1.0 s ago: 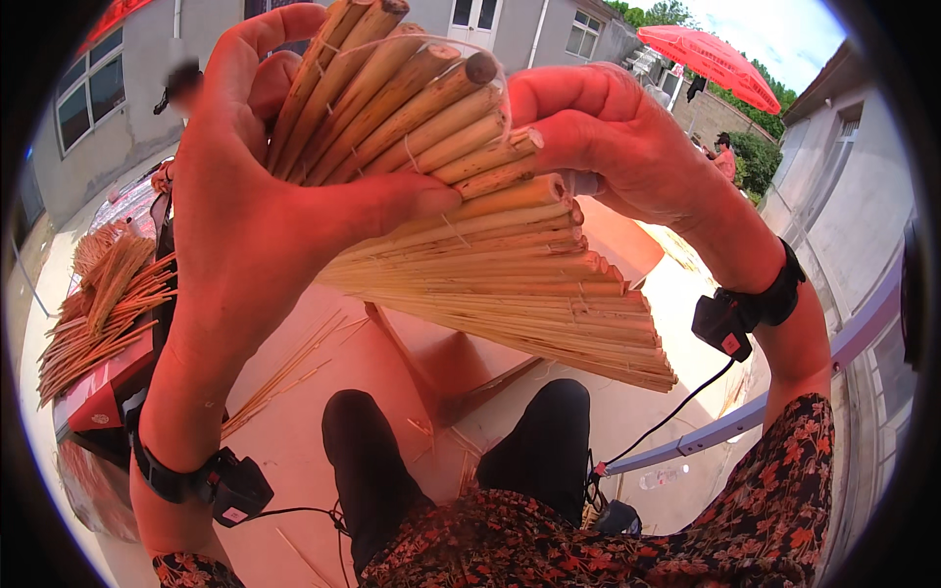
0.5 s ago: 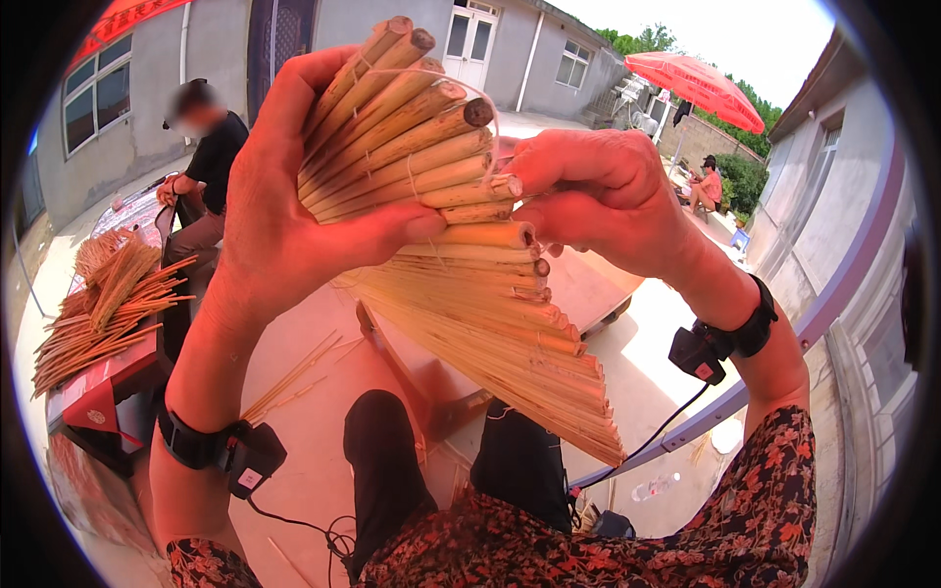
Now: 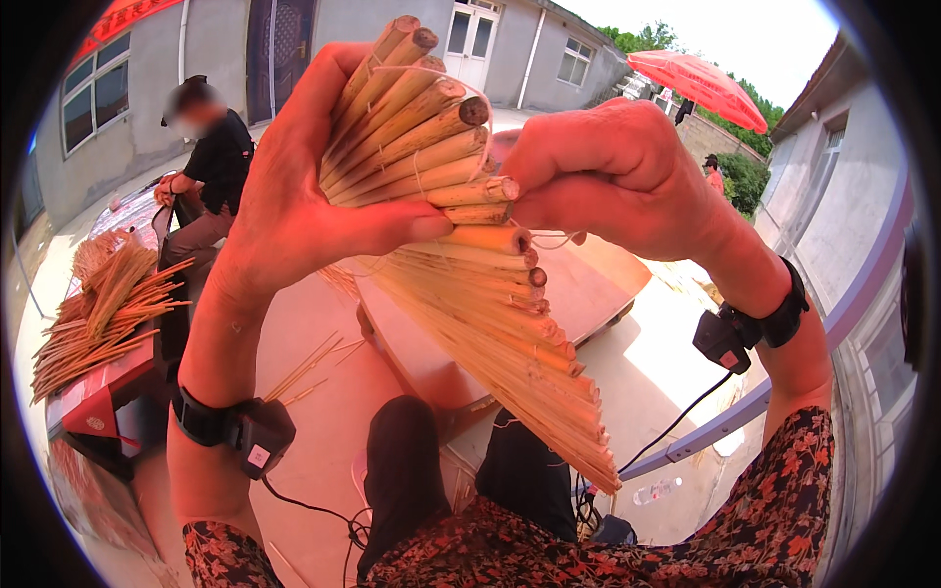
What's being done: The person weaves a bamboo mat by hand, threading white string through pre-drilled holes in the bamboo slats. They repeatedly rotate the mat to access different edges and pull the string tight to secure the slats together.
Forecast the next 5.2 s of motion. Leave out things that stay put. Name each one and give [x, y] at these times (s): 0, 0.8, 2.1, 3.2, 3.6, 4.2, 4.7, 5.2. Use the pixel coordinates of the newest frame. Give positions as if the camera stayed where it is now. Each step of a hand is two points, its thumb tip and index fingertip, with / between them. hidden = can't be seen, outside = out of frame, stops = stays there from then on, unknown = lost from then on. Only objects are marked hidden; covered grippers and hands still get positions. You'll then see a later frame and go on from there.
bamboo slat mat: [456, 250] [461, 246] [488, 271] [502, 296] [504, 300] [530, 295] [522, 297] [515, 303]
white string: [490, 135] [526, 177] [564, 237] [598, 287] [603, 296] [628, 289] [621, 294] [616, 300]
left hand: [436, 227]/[408, 68] [442, 233]/[471, 94] [465, 278]/[506, 128] [474, 308]/[526, 158] [483, 315]/[534, 169] [504, 317]/[558, 170] [499, 316]/[549, 169] [494, 323]/[543, 176]
right hand: [526, 210]/[509, 208] [533, 236]/[510, 230] [551, 282]/[528, 279] [565, 316]/[539, 309] [585, 331]/[563, 330] [588, 326]/[569, 325] [572, 331]/[558, 332] [584, 342]/[556, 338]

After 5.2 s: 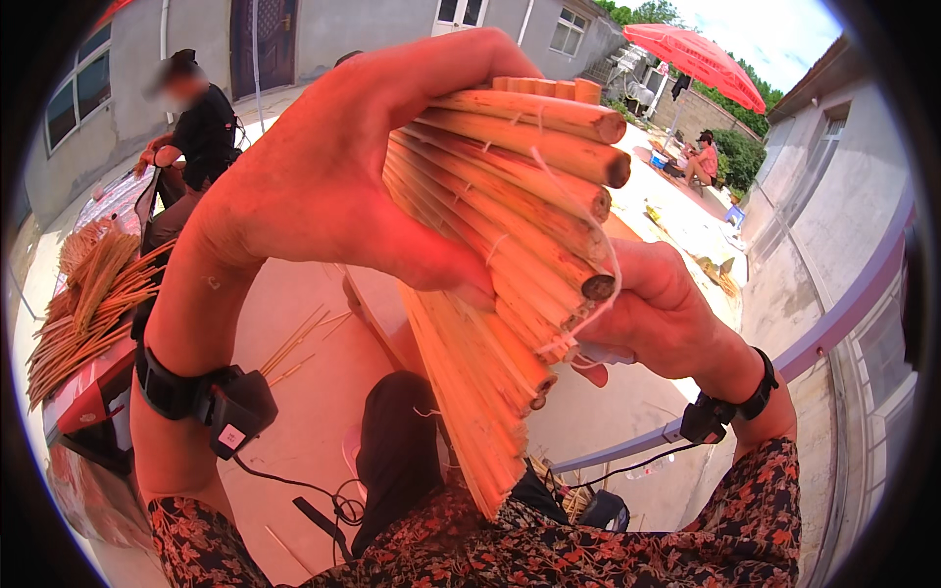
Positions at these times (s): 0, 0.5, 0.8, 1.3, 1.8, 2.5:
bamboo slat mat: [493, 279] [498, 279] [510, 286] [513, 289] [528, 293] [554, 289]
white string: [616, 276] [618, 275] [632, 280] [634, 286] [641, 297] [659, 288]
left hand: [467, 304]/[525, 125] [476, 301]/[537, 128] [482, 306]/[548, 132] [489, 315]/[547, 135] [501, 312]/[562, 140] [532, 302]/[591, 144]
right hand: [576, 325]/[542, 322] [584, 319]/[549, 320] [579, 325]/[557, 329] [578, 327]/[557, 324] [589, 338]/[560, 334] [611, 333]/[598, 330]

